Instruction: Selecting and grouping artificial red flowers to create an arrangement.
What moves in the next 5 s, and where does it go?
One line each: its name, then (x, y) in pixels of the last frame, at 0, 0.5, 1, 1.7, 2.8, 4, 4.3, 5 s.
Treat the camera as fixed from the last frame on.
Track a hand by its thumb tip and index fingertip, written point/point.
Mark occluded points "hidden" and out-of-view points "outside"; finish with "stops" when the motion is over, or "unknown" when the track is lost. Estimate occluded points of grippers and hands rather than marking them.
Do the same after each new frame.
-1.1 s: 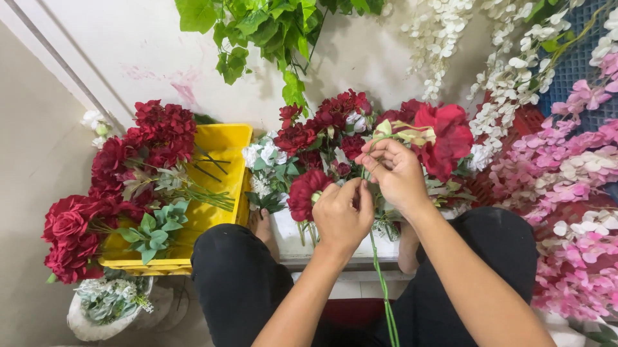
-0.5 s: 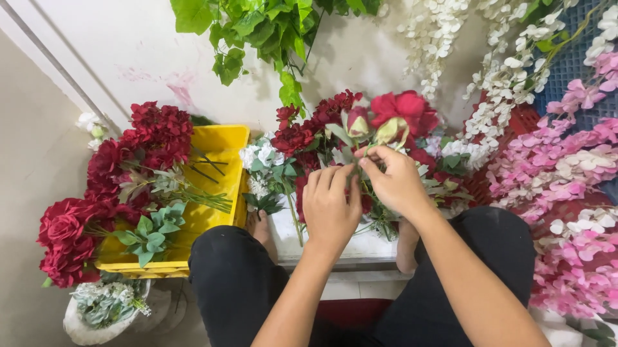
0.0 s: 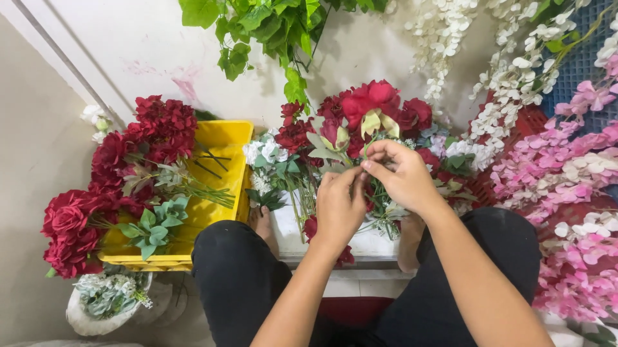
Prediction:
red artificial flower spray with long green stem: (365, 130) (363, 133) (371, 133) (377, 135) (373, 140) (371, 141) (377, 144) (374, 146)
right hand: (368, 165)/(366, 156) (365, 163)/(368, 158) (363, 161)/(369, 157) (364, 153)/(360, 157) (368, 152)/(362, 164) (363, 158)/(360, 156) (364, 157)/(365, 154) (367, 160)/(367, 164)

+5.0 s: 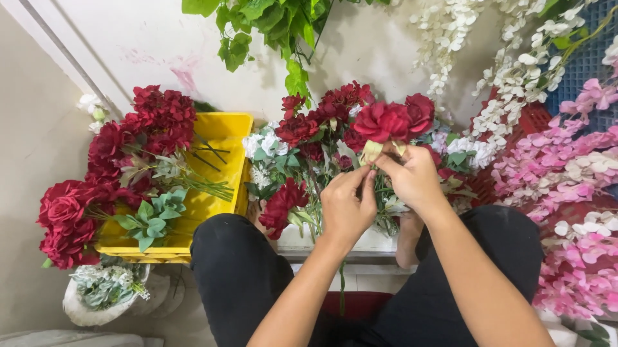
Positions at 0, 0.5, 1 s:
red artificial flower spray with long green stem: (379, 141) (378, 142) (387, 128)
right hand: (371, 154)/(371, 159) (368, 148)/(369, 155) (389, 138)/(386, 133)

